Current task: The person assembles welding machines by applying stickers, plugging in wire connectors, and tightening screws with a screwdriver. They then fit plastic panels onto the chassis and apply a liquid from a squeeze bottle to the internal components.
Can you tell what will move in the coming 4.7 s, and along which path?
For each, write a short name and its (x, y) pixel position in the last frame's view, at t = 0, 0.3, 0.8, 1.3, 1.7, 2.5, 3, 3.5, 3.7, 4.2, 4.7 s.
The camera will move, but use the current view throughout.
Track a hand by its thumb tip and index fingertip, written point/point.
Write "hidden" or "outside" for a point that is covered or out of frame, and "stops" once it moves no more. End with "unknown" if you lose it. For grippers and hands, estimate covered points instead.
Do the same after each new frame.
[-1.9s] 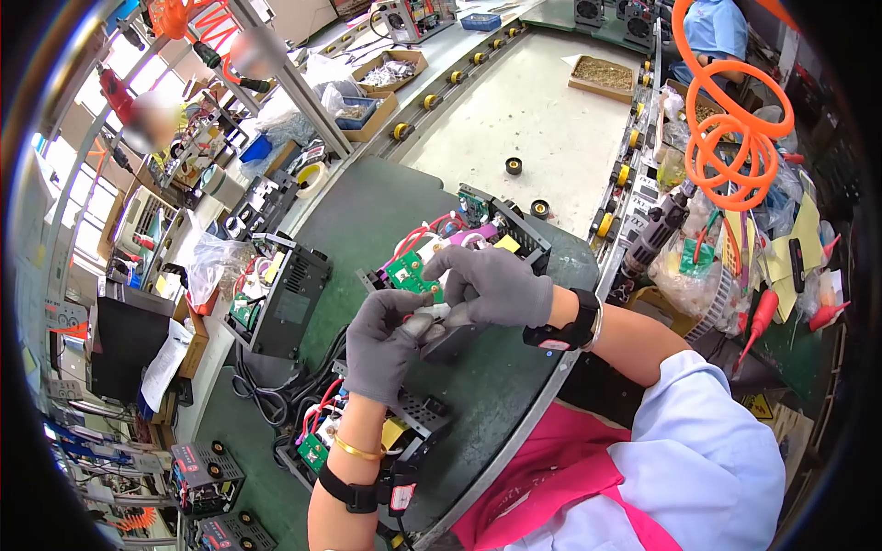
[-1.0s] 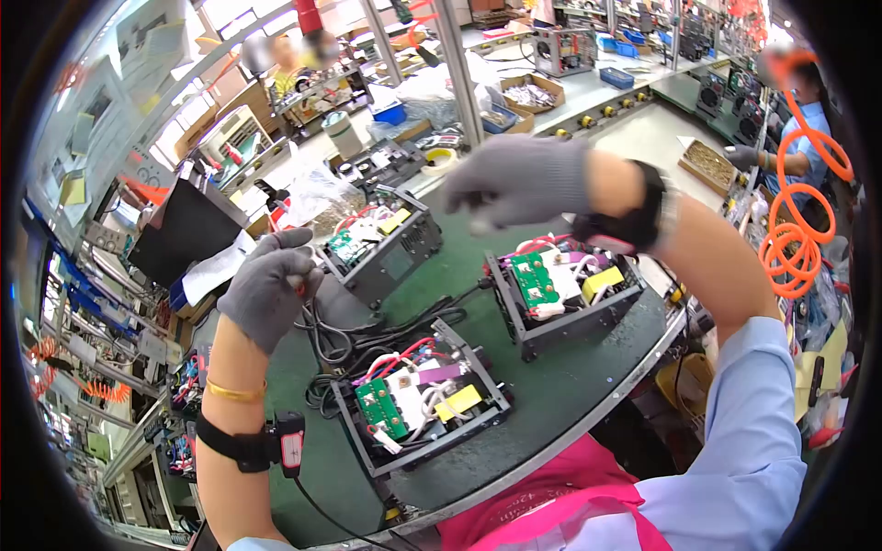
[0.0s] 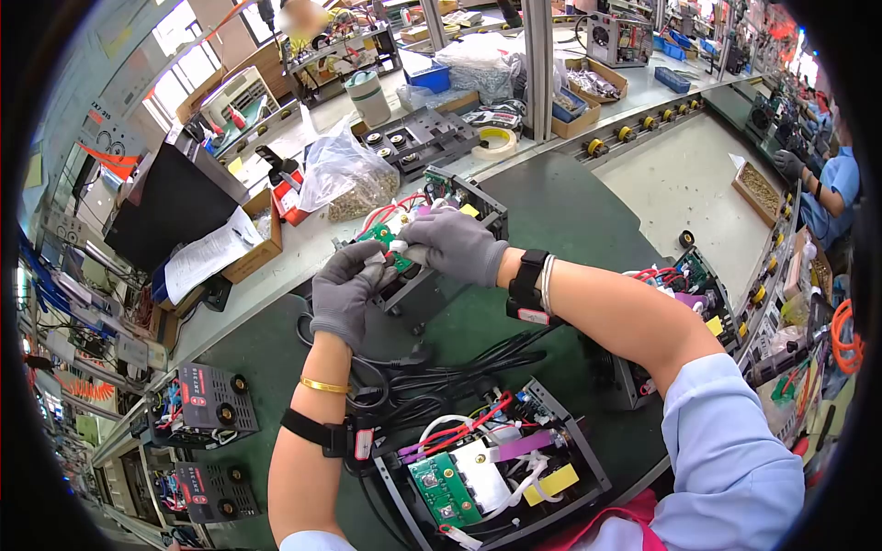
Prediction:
left hand: (375, 262)/(375, 245) (371, 247)/(374, 245) (363, 248)/(364, 237) (381, 257)/(384, 236) (380, 257)/(389, 238) (389, 262)/(394, 236) outside (505, 543)/(487, 533) (505, 545)/(483, 534) (502, 540)/(507, 524) (524, 535)/(512, 526)
right hand: (403, 254)/(402, 239) (406, 249)/(404, 237) (407, 245)/(404, 234) (407, 249)/(402, 235) (408, 252)/(402, 239) (414, 261)/(413, 249) (550, 506)/(523, 483) (512, 531)/(508, 523) (511, 548)/(504, 528) (527, 530)/(524, 518) (539, 525)/(525, 495)

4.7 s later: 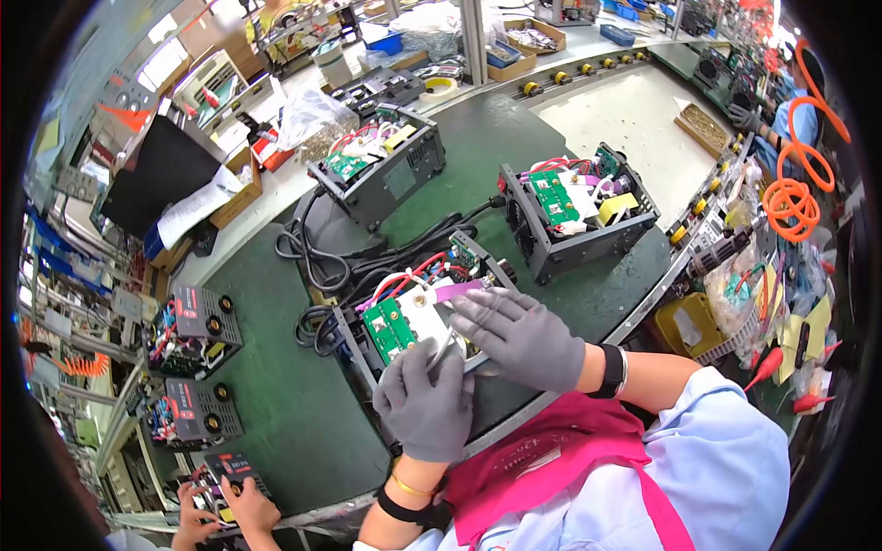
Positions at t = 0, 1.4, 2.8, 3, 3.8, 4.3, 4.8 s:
left hand: (467, 376)/(451, 358) (478, 374)/(465, 367) (449, 406)/(426, 387) (448, 399)/(422, 388) (480, 396)/(451, 380) (601, 253)/(598, 225) (598, 245)/(591, 199)
right hand: (479, 364)/(454, 314) (478, 352)/(445, 316) (481, 375)/(465, 368) (474, 366)/(464, 358) (535, 348)/(523, 331) (626, 242)/(629, 204) (619, 237)/(616, 211)

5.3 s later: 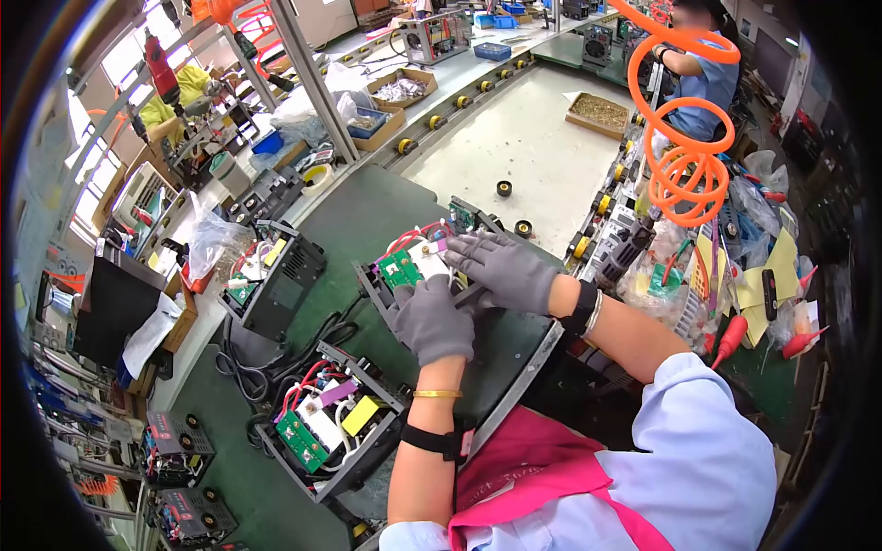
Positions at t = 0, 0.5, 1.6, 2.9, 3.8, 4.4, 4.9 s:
open black welding machine chassis: (273, 282) (273, 282) (262, 283) (295, 295) stops
left hand: (464, 309)/(444, 284) (463, 309)/(450, 300) (242, 359)/(233, 335) (300, 337)/(294, 311) (297, 326)/(290, 310) (299, 330)/(283, 289) (308, 327)/(298, 314)
right hand: (483, 295)/(446, 253) (485, 293)/(444, 252) (313, 272)/(294, 255) (308, 281)/(298, 265) (308, 304)/(307, 300) (321, 298)/(289, 271) (326, 311)/(299, 289)

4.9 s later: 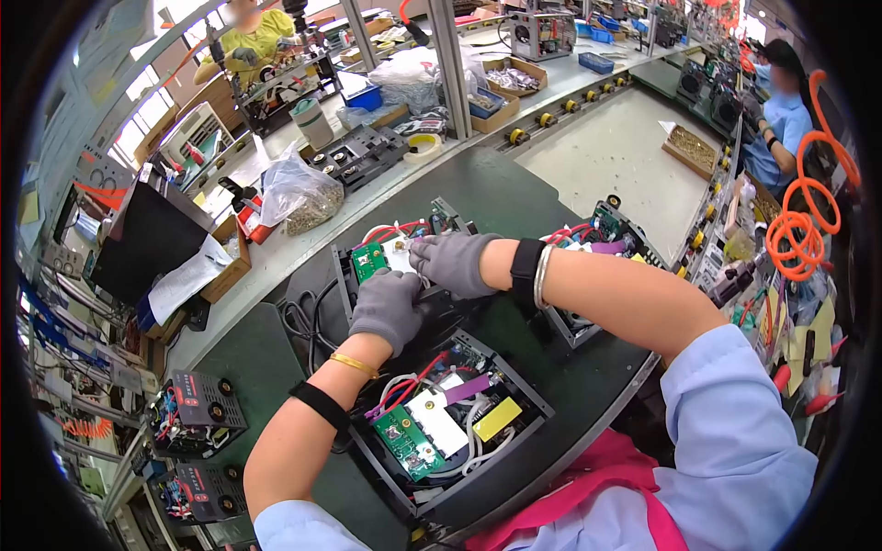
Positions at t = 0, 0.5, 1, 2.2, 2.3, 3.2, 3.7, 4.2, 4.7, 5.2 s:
open black welding machine chassis: (405, 267) (405, 267) (405, 267) (374, 255) (375, 257) (363, 261) (360, 260) (366, 267) (381, 270) (381, 270)
black power cord: (306, 322) (306, 322) (306, 322) (306, 322) (306, 322) (306, 322) (277, 323) (255, 327) (263, 323) (263, 323)
left hand: (426, 307)/(414, 291) (429, 310)/(412, 298) (429, 312)/(416, 297) (336, 285)/(301, 248) (337, 290)/(299, 255) (329, 295)/(295, 249) (357, 345)/(341, 339) (326, 347)/(316, 338) (348, 267)/(345, 258) (369, 273)/(373, 253)
right hand: (449, 293)/(417, 261) (459, 290)/(441, 263) (449, 284)/(442, 274) (423, 233)/(425, 199) (421, 237)/(421, 196) (420, 231)/(398, 179) (413, 204)/(397, 176) (407, 223)/(416, 204) (393, 261)/(407, 197) (395, 241)/(395, 209)

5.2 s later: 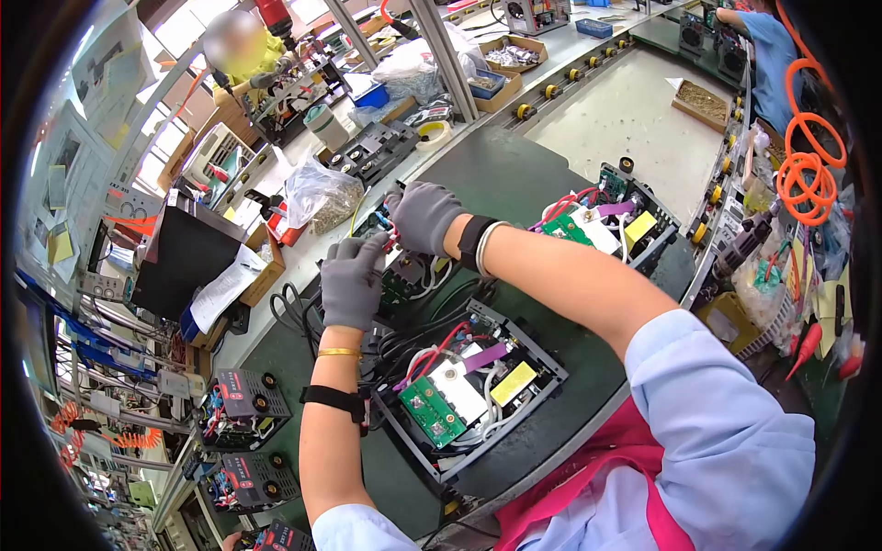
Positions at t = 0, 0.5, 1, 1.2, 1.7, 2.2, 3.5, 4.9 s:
left hand: (384, 256)/(385, 238) (377, 258)/(385, 236) (379, 256)/(387, 234) (377, 258)/(379, 232) (378, 256)/(382, 241) (378, 253)/(371, 248) (370, 384)/(359, 372) (509, 431)/(481, 394)
right hand: (407, 225)/(404, 196) (405, 231)/(405, 200) (415, 227)/(404, 198) (413, 224)/(393, 198) (419, 228)/(403, 219) (417, 234)/(401, 224) (511, 370)/(508, 311) (499, 361)/(494, 308)

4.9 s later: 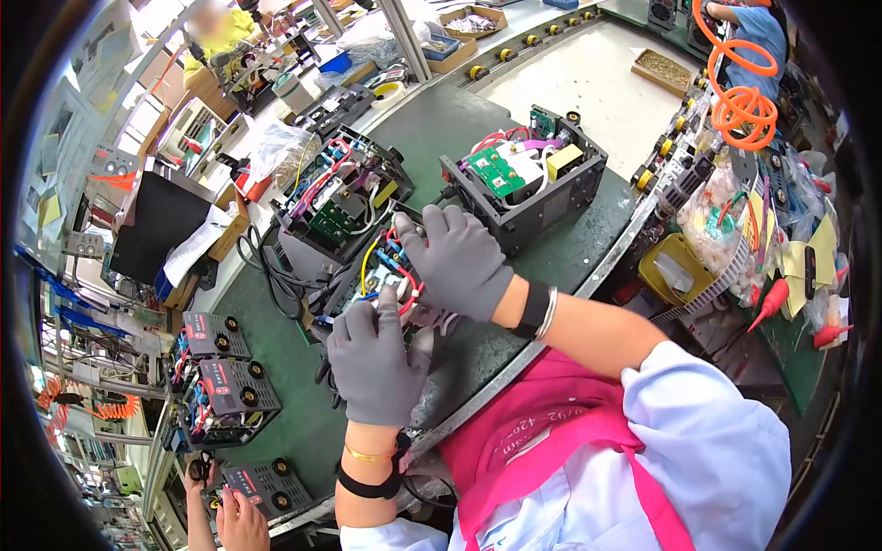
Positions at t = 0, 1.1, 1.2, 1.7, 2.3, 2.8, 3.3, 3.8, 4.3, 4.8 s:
open black welding machine chassis: (389, 300) (400, 290) (400, 290) (400, 290) (400, 290) (400, 290) (400, 290) (392, 289) (374, 268) (378, 268)
open black welding machine chassis: (525, 176) (525, 176) (525, 176) (525, 176) (525, 176) (525, 176) (525, 176) (527, 178) (543, 185) (547, 185)
left hand: (421, 333)/(388, 287) (403, 326)/(409, 289) (405, 326)/(407, 289) (420, 332)/(407, 287) (412, 334)/(408, 287) (414, 331)/(408, 286) (417, 355)/(400, 328) (462, 330)/(468, 305) (437, 319)/(449, 294) (328, 303)/(282, 273)
right hand: (414, 268)/(406, 216) (436, 266)/(406, 234) (439, 265)/(410, 230) (450, 288)/(440, 248) (429, 285)/(416, 251) (430, 283)/(416, 252) (495, 267)/(487, 243) (557, 131)/(564, 127) (593, 147)/(591, 127) (604, 153)/(604, 130)

